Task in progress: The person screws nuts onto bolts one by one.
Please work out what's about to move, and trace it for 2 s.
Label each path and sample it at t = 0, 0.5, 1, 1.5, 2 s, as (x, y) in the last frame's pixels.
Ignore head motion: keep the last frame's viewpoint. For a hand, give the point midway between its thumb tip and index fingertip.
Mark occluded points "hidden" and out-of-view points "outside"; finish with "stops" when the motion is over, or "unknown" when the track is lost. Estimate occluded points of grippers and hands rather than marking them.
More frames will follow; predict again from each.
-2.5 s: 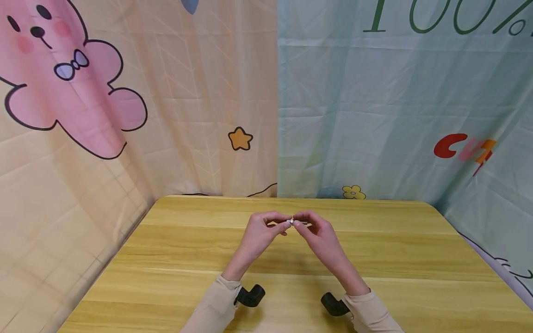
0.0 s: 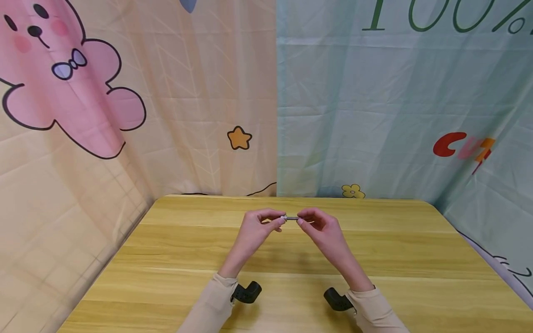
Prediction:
silver metal bolt: (291, 218) (289, 221) (285, 223) (282, 227) (281, 226)
small silver hex nut: (285, 217) (283, 220) (280, 223) stops
left hand: (285, 219) (282, 221) (279, 225) (276, 229) (275, 228)
right hand: (296, 220) (293, 223) (288, 225) stops

